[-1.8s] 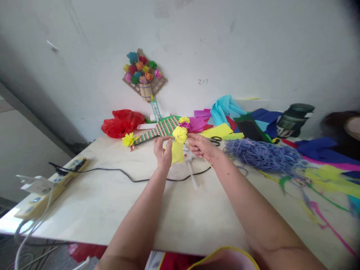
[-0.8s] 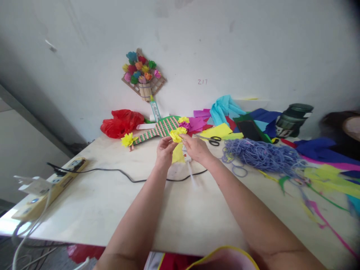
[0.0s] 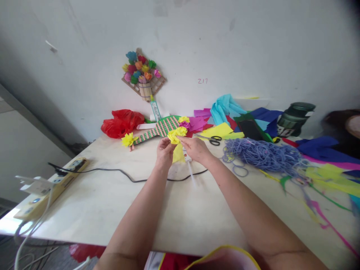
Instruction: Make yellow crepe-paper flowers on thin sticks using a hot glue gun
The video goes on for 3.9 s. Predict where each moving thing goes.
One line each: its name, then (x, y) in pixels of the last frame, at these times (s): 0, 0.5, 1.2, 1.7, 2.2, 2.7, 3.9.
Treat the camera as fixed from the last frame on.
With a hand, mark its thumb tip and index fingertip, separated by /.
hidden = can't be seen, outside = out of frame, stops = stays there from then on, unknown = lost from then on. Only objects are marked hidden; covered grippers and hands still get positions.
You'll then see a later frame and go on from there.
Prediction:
yellow crepe-paper flower: (174, 137) (173, 140) (173, 145) (174, 144) (174, 143) (171, 141) (168, 138)
thin wooden stick: hidden hidden hidden hidden (203, 146) (203, 143) (195, 150)
left hand: (175, 143)/(170, 139) (171, 142)/(171, 140) (168, 141)/(173, 141) (168, 138)/(175, 138) (167, 139)/(173, 135) (164, 138)/(171, 133) (162, 137)/(165, 129)
right hand: (182, 142)/(176, 137) (183, 145)/(175, 138) (183, 149)/(176, 142) (182, 149)/(182, 144) (184, 144)/(186, 146) (188, 142)/(189, 143) (185, 143)/(185, 145)

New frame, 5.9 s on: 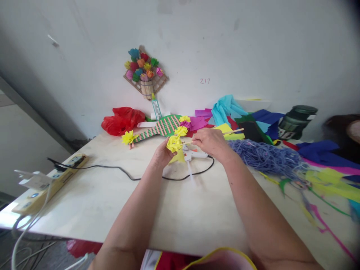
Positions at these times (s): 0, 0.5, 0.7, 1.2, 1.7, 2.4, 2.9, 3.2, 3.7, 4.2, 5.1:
yellow crepe-paper flower: (174, 144) (175, 145) (175, 145) (176, 145) (177, 148) (179, 148) (174, 147) (172, 146) (168, 146) (167, 147) (164, 147)
thin wooden stick: (214, 137) (214, 136) (214, 136) (213, 136) (211, 138) (208, 141) (202, 146) (199, 150) (197, 152) (195, 153) (190, 157)
left hand: (169, 138)/(175, 137) (170, 139)/(175, 139) (171, 139)/(176, 139) (171, 140)/(176, 139) (173, 140)/(180, 142) (172, 138)/(179, 144) (168, 140)/(175, 138) (166, 139)/(172, 135) (158, 138)/(167, 134) (155, 141)/(166, 137) (153, 143)/(163, 138)
right hand: (195, 140)/(194, 142) (194, 141)/(194, 143) (194, 141)/(195, 143) (195, 142)/(195, 144) (193, 145)/(194, 147) (190, 147)/(191, 148) (183, 149)/(186, 150) (184, 150)/(185, 152) (181, 151)/(182, 153) (181, 151)/(181, 151) (175, 153)/(178, 154)

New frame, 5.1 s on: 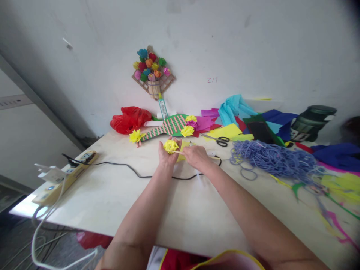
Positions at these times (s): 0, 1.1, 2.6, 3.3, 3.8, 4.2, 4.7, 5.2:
thin wooden stick: (197, 157) (196, 158) (204, 151) (204, 149) (204, 148) (204, 150) (203, 152) (202, 153)
right hand: (182, 152)/(185, 154) (181, 153)/(183, 155) (191, 149)/(191, 149) (191, 149)/(192, 150) (191, 148)/(193, 150) (190, 149)/(192, 151) stops

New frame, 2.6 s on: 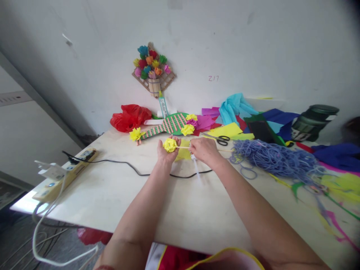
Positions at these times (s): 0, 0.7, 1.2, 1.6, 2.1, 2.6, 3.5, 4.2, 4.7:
thin wooden stick: (204, 149) (204, 148) (204, 147) (204, 149) (203, 151) (202, 152) (201, 151) (199, 153) (197, 153)
left hand: (160, 140)/(170, 135) (161, 141)/(171, 135) (161, 141)/(171, 135) (162, 140)/(172, 135) (163, 141)/(173, 135) (164, 141)/(173, 136) (160, 134)/(170, 136) (168, 133)/(171, 132) (165, 134)/(171, 132)

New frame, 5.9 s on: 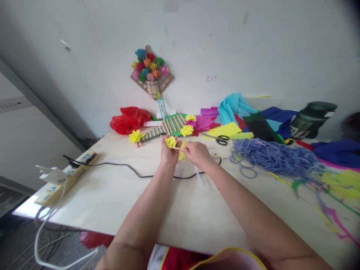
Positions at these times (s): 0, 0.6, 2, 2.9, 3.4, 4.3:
yellow crepe-paper flower: (171, 142) (171, 141) (168, 142) (174, 142) (180, 143) (185, 150)
left hand: (162, 137)/(169, 135) (161, 135)/(169, 132) (158, 140)/(165, 136) (166, 138)/(172, 132) (173, 140)/(176, 132) (180, 140)/(189, 141)
right hand: (183, 149)/(185, 150) (183, 147)/(186, 149) (187, 148)/(190, 150) (184, 148)/(188, 151) (185, 145)/(187, 146) (189, 141)/(191, 145)

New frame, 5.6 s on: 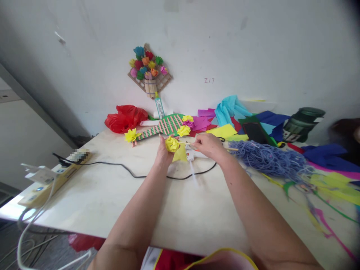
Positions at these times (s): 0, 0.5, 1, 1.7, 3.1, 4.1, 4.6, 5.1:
thin wooden stick: (206, 146) (209, 146) (208, 146) (206, 147) (198, 151) (199, 153) (200, 152) (202, 151)
left hand: (161, 135)/(172, 135) (162, 134)/(172, 135) (162, 134)/(172, 135) (161, 134)/(171, 135) (161, 135)/(173, 135) (170, 139)/(173, 137) (167, 136)/(174, 138) (167, 136)/(173, 139)
right hand: (192, 143)/(195, 146) (193, 144)/(195, 146) (193, 144)/(195, 145) (192, 143)/(194, 145) (186, 145)/(182, 134) (190, 149)/(177, 137) stops

